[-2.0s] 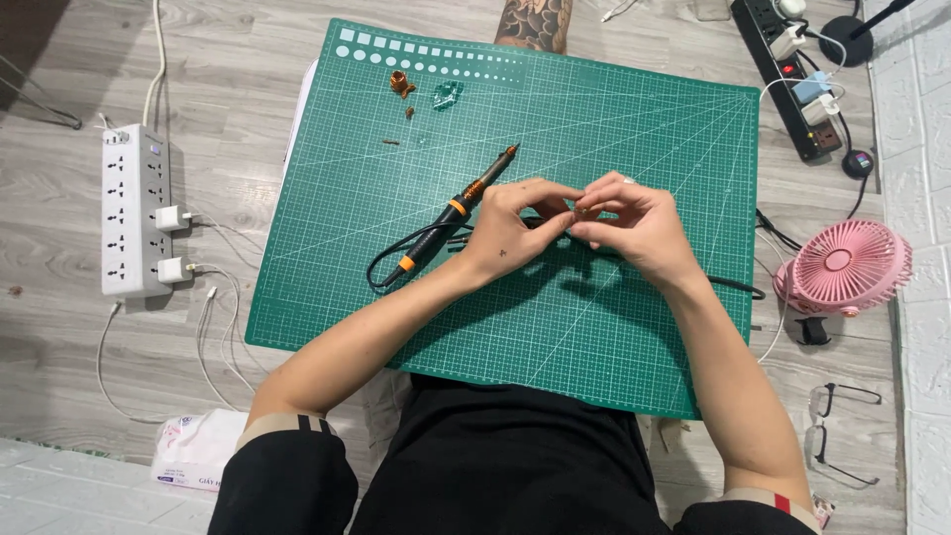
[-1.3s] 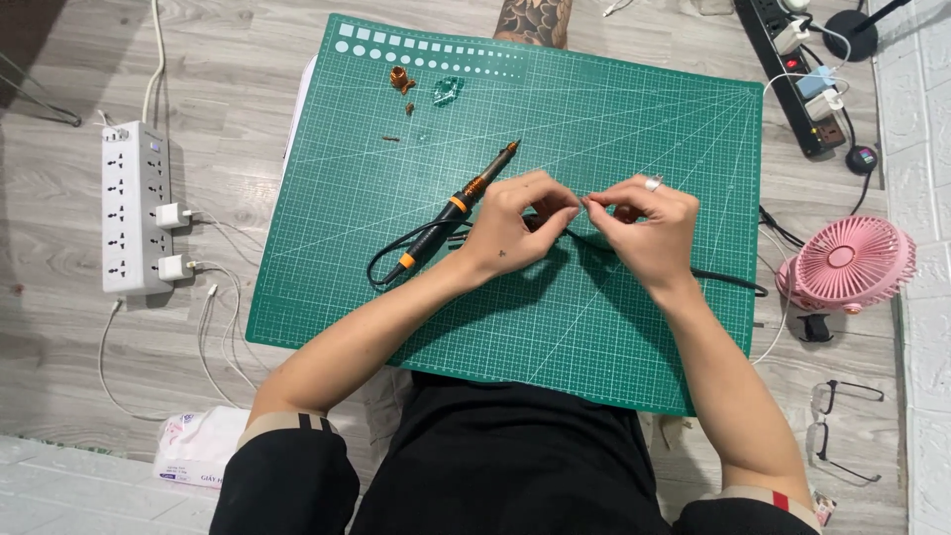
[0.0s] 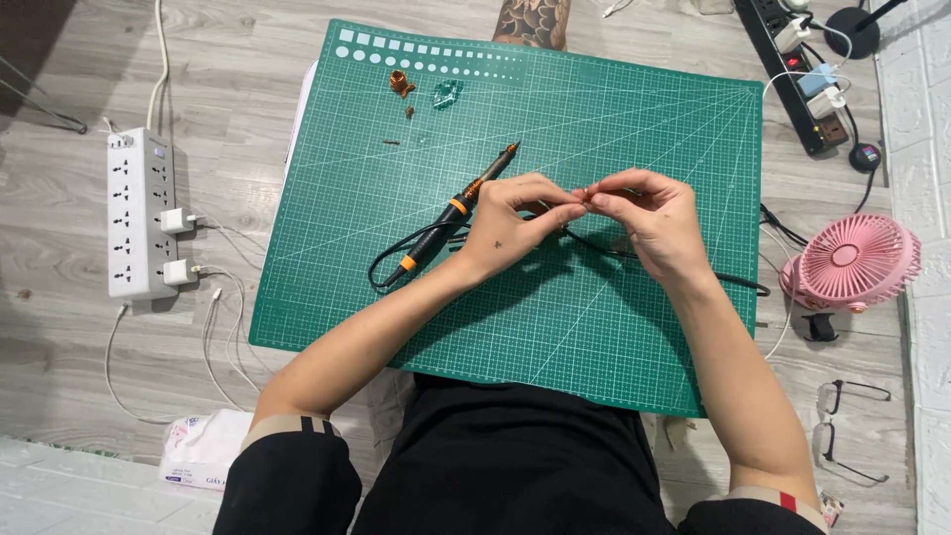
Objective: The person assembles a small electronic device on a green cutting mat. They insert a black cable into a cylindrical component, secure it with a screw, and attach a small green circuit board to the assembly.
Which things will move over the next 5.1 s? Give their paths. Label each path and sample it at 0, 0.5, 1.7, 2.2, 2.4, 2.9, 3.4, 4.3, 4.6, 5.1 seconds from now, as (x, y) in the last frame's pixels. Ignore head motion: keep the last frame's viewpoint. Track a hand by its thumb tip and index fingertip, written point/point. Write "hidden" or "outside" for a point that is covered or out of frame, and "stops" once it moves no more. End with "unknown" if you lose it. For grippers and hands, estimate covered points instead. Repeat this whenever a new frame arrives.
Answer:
left hand: (581, 207)/(580, 201) (577, 198)/(582, 192) (541, 184)/(556, 195) (569, 193)/(574, 193) (574, 209)/(577, 215) (574, 212)/(578, 191) (559, 196)/(568, 191) (574, 204)/(585, 196) (575, 211)/(584, 206) (566, 208)/(573, 209)
right hand: (593, 202)/(601, 186) (587, 201)/(594, 185) (580, 217)/(581, 202) (602, 188)/(598, 179) (597, 190)/(597, 180) (587, 201)/(593, 186) (600, 194)/(596, 185) (583, 205)/(588, 187) (595, 197)/(594, 184) (597, 200)/(605, 184)

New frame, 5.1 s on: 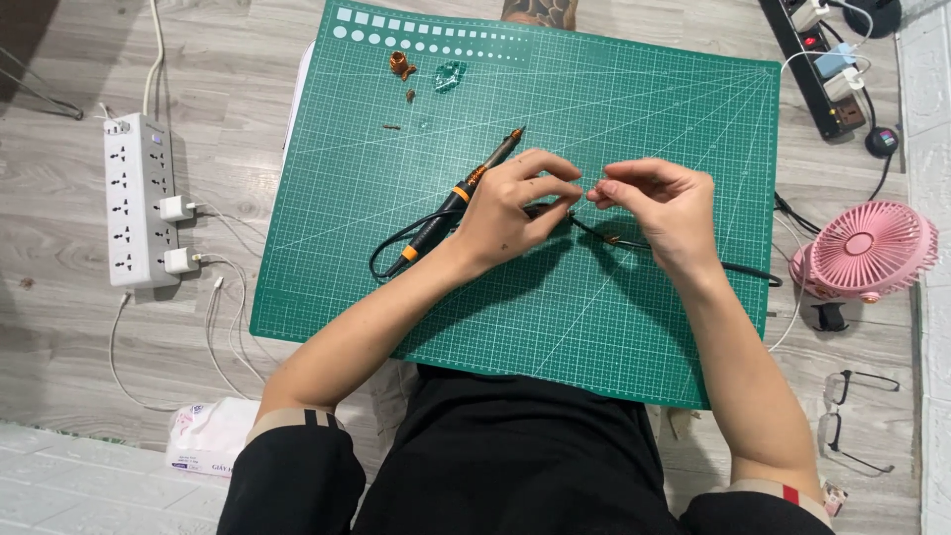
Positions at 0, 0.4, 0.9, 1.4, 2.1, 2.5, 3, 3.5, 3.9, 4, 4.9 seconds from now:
black cylindrical tool with copper-colored head: (547, 216) (547, 216) (547, 216) (547, 216) (547, 216) (547, 216) (539, 209) (551, 206) (543, 166) (529, 144) (556, 170)
thin wire strand: (588, 192) (595, 186) (592, 180) (591, 180) (682, 128) (663, 134) (639, 142) (615, 149) (625, 149) (639, 143) hidden
left hand: (571, 194)/(578, 196) (580, 187)/(585, 181) (576, 185)/(587, 177) (563, 167)/(585, 164) (562, 166)/(573, 135) (532, 245)/(535, 184) (543, 225)/(536, 201) (555, 223)/(567, 168) (565, 178)/(562, 141) (545, 150)/(537, 119) (571, 170)/(569, 149)
right hand: (604, 185)/(612, 168) (604, 187)/(605, 167) (598, 188)/(599, 177) (599, 185)/(599, 183) (697, 139)/(685, 122) (724, 149)/(725, 119) (608, 197)/(591, 157) (621, 153)/(611, 154) (650, 159)/(625, 153) (664, 158)/(638, 148) (572, 200)/(575, 166)

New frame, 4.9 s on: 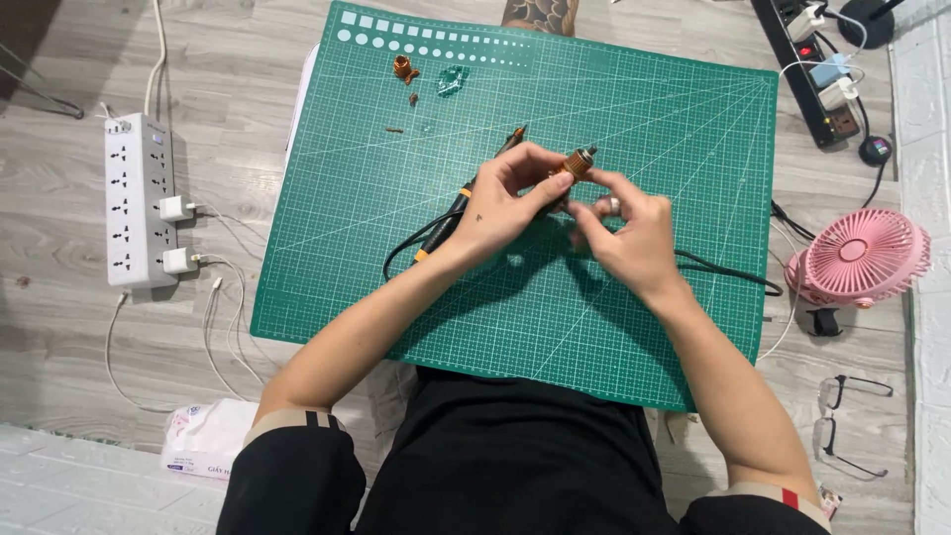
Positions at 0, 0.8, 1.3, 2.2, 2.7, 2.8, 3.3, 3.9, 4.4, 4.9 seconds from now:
black cylindrical tool with copper-colored head: (565, 175) (551, 214) (574, 213) (569, 220) (558, 199) (558, 205) (568, 222) (549, 185) (561, 190) (580, 207)
thin wire strand: hidden (578, 213) (602, 190) (597, 194) (570, 214) (572, 216) (599, 197) (568, 204) (580, 203) (607, 185)
left hand: (573, 176)/(572, 156) (564, 224)/(578, 191) (573, 210)/(594, 191) (584, 224)/(595, 198) (564, 208)/(576, 182) (562, 216)/(581, 180) (573, 230)/(594, 200) (562, 203)/(570, 168) (560, 200)/(584, 178) (585, 203)/(600, 184)
right hand: (574, 206)/(577, 172) (595, 198)/(585, 205) (603, 190)/(604, 186) (602, 189)/(601, 189) (584, 216)/(579, 216) (585, 212)/(585, 218) (603, 197)/(601, 198) (580, 206)/(572, 208) (592, 201)/(595, 207) (611, 179)/(612, 180)

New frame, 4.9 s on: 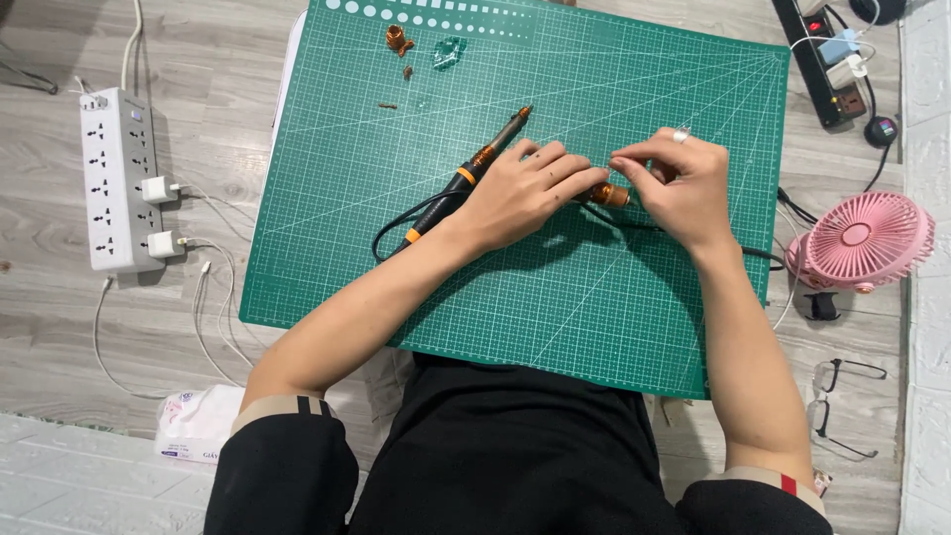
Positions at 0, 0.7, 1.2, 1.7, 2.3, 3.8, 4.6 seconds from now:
black cylindrical tool with copper-colored head: (591, 192) (585, 186) (579, 161) (587, 191) (576, 152) (579, 168) (594, 202)
thin wire strand: (611, 166) (599, 175) (583, 180) (605, 175) (583, 176) (586, 181) (606, 182)
left hand: (588, 186)/(604, 165) (585, 177)/(592, 166) (574, 165)/(591, 143) (580, 193)/(601, 163) (572, 165)/(590, 133) (581, 176)/(599, 144) (586, 186)/(607, 180)
right hand: (615, 161)/(617, 162) (610, 164)/(612, 175) (594, 185)/(597, 192) (610, 169)/(612, 173) (595, 185)/(588, 188) (600, 182)/(593, 187) (609, 169)/(611, 180)

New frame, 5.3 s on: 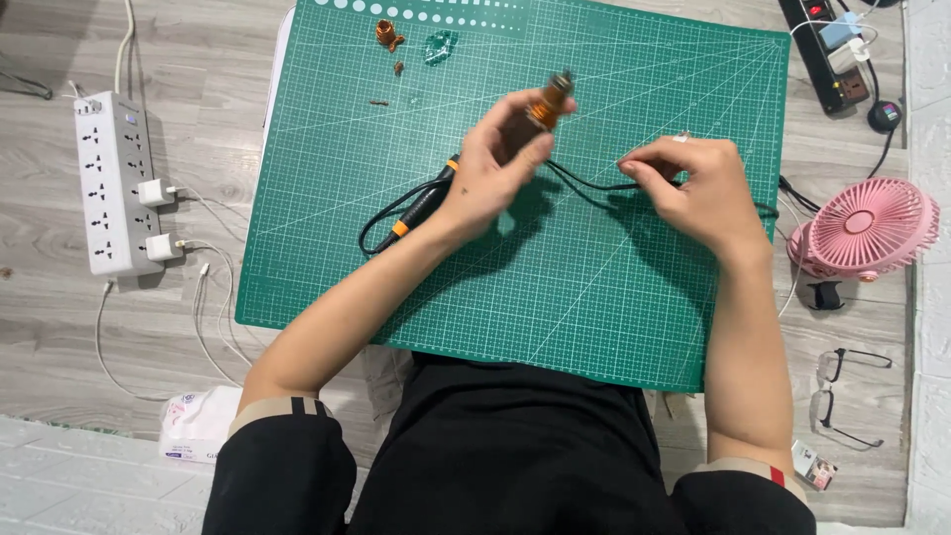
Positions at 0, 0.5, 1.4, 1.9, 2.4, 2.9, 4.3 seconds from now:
black cylindrical tool with copper-colored head: (535, 122) (471, 72) (363, 40) (299, 24) (237, 29) (291, 19) (560, 151)
thin wire strand: (618, 163) (635, 131) (734, 140) hidden hidden hidden (574, 178)
left hand: (555, 145)/(559, 100) (491, 86)/(479, 45) (383, 44)/(379, 29) (313, 24)/(314, 10) (250, 22)/(261, 16) (315, 15)/outside (553, 164)/(573, 131)
right hand: (630, 167)/(624, 159) (651, 148)/(635, 131) (756, 96)/(750, 89) (821, 87)/(810, 82) (852, 93)/(846, 93) (832, 104)/(877, 81) (588, 183)/(576, 178)

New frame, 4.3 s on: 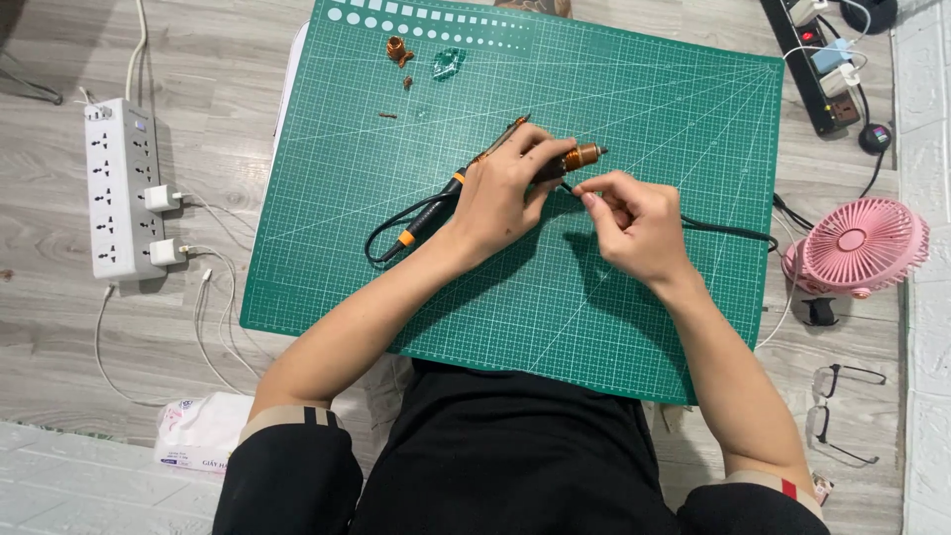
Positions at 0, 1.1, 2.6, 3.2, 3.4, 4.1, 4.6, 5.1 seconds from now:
black cylindrical tool with copper-colored head: (562, 162) (580, 202) (587, 202) (574, 209) (579, 209) (576, 201) (583, 210) (569, 173)
thin wire strand: (575, 189) (602, 181) (611, 183) (597, 194) (610, 181) (591, 194) (596, 180) (587, 186)
left hand: (554, 175)/(575, 143) (572, 195)/(599, 180) (578, 194)/(602, 177) (565, 191)/(592, 177) (573, 204)/(600, 178) (564, 201)/(590, 178) (579, 213)/(603, 189) (579, 188)/(595, 149)
right hand: (589, 194)/(577, 189) (615, 172)/(608, 176) (610, 190)/(606, 187) (606, 190)/(608, 198) (615, 173)/(616, 181) (605, 184)/(609, 194) (610, 174)/(597, 176) (606, 181)/(594, 184)

